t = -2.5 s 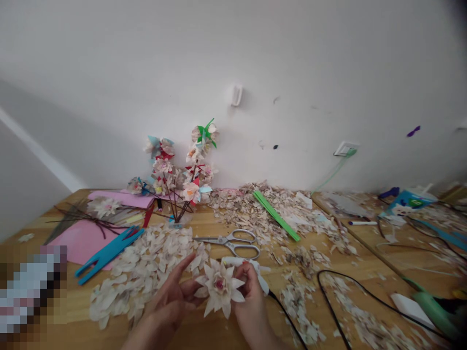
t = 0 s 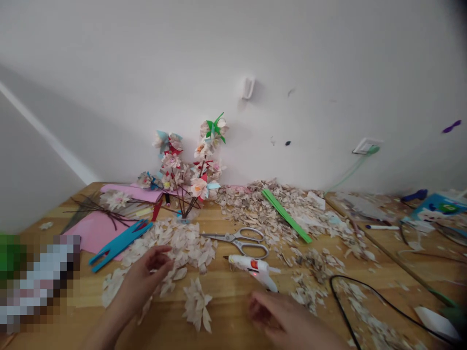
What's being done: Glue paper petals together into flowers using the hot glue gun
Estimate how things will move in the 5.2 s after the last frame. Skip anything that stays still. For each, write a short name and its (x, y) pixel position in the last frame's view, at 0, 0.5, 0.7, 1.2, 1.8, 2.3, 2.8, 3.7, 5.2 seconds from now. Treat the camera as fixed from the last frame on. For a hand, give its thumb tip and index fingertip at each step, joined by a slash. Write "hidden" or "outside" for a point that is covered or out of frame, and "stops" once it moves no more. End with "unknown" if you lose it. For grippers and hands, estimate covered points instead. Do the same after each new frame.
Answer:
small white paper petal: hidden hidden hidden hidden hidden hidden (177, 250) (179, 252) (191, 260)
left hand: (176, 261)/(172, 251) (180, 277)/(189, 263) (172, 266)/(181, 247) (173, 266)/(180, 246) (172, 262)/(177, 244) (174, 259)/(178, 253) (170, 255)/(158, 231) (168, 249)/(161, 238) (183, 260)/(178, 245)
right hand: (267, 321)/(251, 319) (248, 279)/(247, 263) (246, 271)/(244, 264) (250, 271)/(247, 266) (249, 273)/(245, 265) (280, 263)/(284, 240) (188, 256)/(179, 237) (186, 250)/(180, 241) (202, 256)/(210, 248)

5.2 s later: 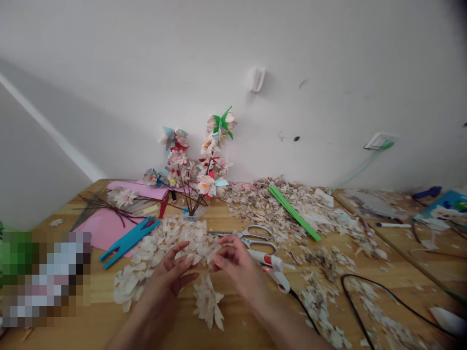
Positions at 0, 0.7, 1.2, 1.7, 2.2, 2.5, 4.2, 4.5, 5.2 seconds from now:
white hot glue gun: (269, 263) (264, 261) (240, 273) (238, 273) (239, 274) (239, 273) (237, 275) (238, 275) (266, 260)
right hand: (214, 255)/(221, 246) (260, 273)/(258, 262) (232, 281)/(233, 280) (231, 280)/(233, 276) (232, 280)/(231, 287) (232, 280)/(231, 285) (230, 281)/(233, 288) (230, 280)/(231, 285) (260, 271)/(257, 262)

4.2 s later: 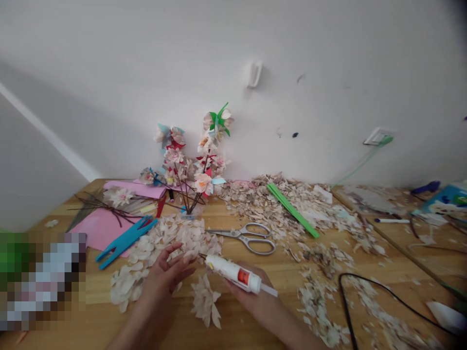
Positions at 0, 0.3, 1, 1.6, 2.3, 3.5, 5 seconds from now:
white paper flower with pink center: (205, 299) (205, 299) (205, 299) (205, 299) (224, 283) stops
white hot glue gun: (234, 273) (235, 273) (263, 258) (267, 261) stops
small white paper petal: (197, 255) (198, 256) (191, 252) (190, 252) (192, 255) (198, 270) (207, 282)
left hand: (192, 255)/(180, 244) (190, 258)/(182, 246) (182, 254)/(178, 242) (183, 253)/(176, 242) (186, 253)/(177, 241) (199, 266)/(191, 252) (207, 278)/(200, 261)
right hand: (227, 280)/(230, 286) (227, 279)/(228, 284) (258, 268)/(255, 260) (235, 302)/(224, 265) (219, 284)/(229, 251) (223, 287)/(236, 256) (220, 286)/(238, 254)

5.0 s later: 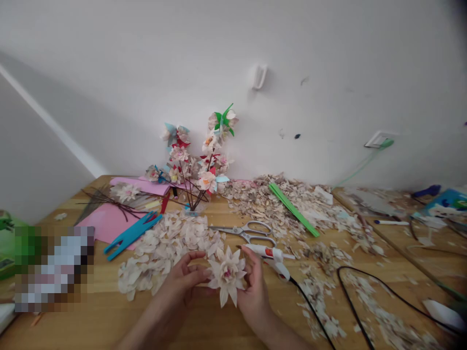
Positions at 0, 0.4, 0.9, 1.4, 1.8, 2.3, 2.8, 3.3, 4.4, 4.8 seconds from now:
white paper flower with pink center: (227, 275) (227, 274) (226, 270) (224, 267) (226, 266) (225, 271) (223, 271) (213, 280) stops
left hand: (212, 269)/(204, 254) (206, 258)/(207, 253) (206, 267)/(207, 249) (203, 281)/(197, 241) (207, 273)/(200, 245) (201, 274)/(202, 249) (186, 255)/(178, 235) (172, 242)/(167, 231) (185, 263)/(196, 242) (175, 247)/(176, 227)
right hand: (223, 278)/(241, 249) (224, 277)/(240, 249) (228, 277)/(239, 246) (228, 275)/(239, 244) (230, 276)/(239, 244) (230, 276)/(238, 247) (230, 279)/(236, 245) (228, 288)/(224, 247) (270, 266)/(268, 250) (263, 262)/(260, 255)

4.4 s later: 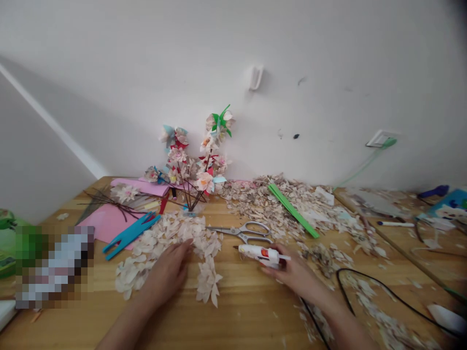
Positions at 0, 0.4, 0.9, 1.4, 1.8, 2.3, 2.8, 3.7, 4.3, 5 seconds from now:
left hand: (182, 263)/(193, 243) (172, 247)/(173, 227) (187, 259)/(195, 246) (169, 234)/(173, 221) (175, 232)/(179, 223) (186, 249)/(194, 235) (198, 254)/(214, 243) (188, 265)/(195, 246) (172, 266)/(186, 250) (184, 251)/(192, 242)
right hand: (266, 267)/(266, 251) (260, 263)/(257, 256) stops

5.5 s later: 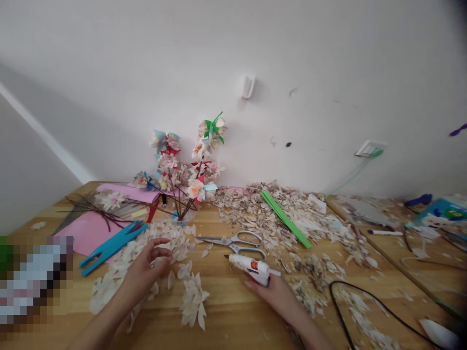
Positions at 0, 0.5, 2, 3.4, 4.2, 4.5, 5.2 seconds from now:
white hot glue gun: (251, 266) hidden (259, 276) (254, 276) stops
small white paper petal: (172, 255) (216, 272) (210, 262) (206, 254) stops
left hand: (171, 253)/(169, 242) (210, 271)/(205, 238) (210, 260)/(196, 243) (206, 255)/(187, 234) stops
right hand: (248, 281)/(246, 262) (225, 265)/(233, 241) (216, 250)/(222, 249) (242, 286)/(240, 277) (242, 290)/(238, 275) (242, 293)/(241, 274) (242, 290)/(240, 278)

